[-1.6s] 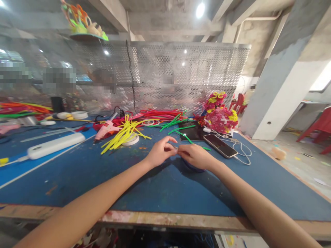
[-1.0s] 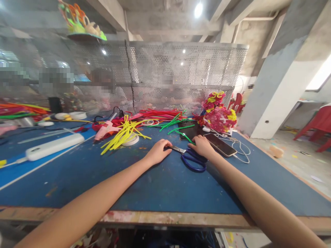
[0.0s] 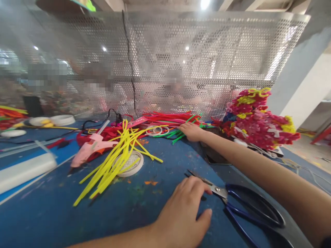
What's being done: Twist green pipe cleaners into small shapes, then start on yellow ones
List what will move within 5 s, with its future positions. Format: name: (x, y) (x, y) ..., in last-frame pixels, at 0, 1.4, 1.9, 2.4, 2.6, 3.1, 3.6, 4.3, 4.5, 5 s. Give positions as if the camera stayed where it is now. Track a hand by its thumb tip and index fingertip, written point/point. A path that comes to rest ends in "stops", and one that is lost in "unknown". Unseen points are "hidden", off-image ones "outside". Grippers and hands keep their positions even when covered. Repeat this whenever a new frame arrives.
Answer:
green pipe cleaners: (182, 134) (198, 134) stops
bundle of yellow pipe cleaners: (119, 155) (119, 150) (118, 155) (135, 120) (174, 82) (200, 91) (223, 133) (216, 116) (214, 111) (201, 143)
left hand: (209, 213)/(213, 198) (213, 221)/(210, 203) unknown
right hand: (186, 134)/(177, 129) (137, 140)/(122, 130) (124, 140)/(122, 142) (131, 122)/(133, 120) (161, 78)/(156, 89) (196, 83)/(187, 89) (207, 128)/(210, 130) unknown

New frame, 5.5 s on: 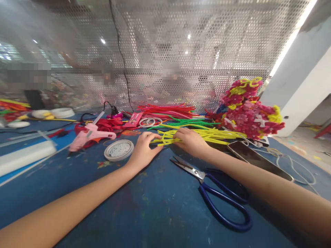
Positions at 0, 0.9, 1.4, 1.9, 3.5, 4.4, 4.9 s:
blue-handled scissors: (204, 178) (204, 178) (201, 176) (213, 164) (141, 133) stops
long yellow pipe cleaner: hidden (149, 170) (317, 223) outside (212, 132) stops
left hand: (162, 144)/(161, 139) (163, 147)/(168, 147) (167, 148)/(166, 139) (155, 149)/(161, 149) (168, 159)/(168, 158) (190, 151)/(190, 151) (191, 144)/(190, 147)
right hand: (175, 142)/(174, 139) (145, 240)/(140, 232) (213, 217)/(210, 208) (236, 198)/(243, 199) (232, 75)/(235, 62) (193, 155)/(191, 158) (195, 145)/(192, 148)

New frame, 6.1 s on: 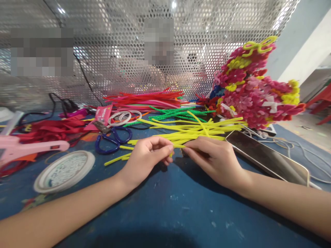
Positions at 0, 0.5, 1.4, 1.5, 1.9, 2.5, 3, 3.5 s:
short yellow pipe cleaner: (178, 147) (179, 144) (187, 177) (190, 178) (194, 173) (184, 149) (179, 152) (176, 153)
left hand: (175, 146)/(172, 149) (171, 144)/(172, 144) (182, 161)/(183, 160) (184, 164)/(184, 158) (183, 159)/(183, 161) (177, 145)/(178, 149) (180, 152)/(177, 158) (178, 153)/(176, 157)
right hand: (188, 150)/(184, 151) (192, 146)/(188, 149) (186, 160)/(184, 159) (185, 162)/(185, 162) (183, 159)/(187, 159) (186, 153)/(191, 143) (186, 156)/(184, 155) (184, 155)/(180, 156)

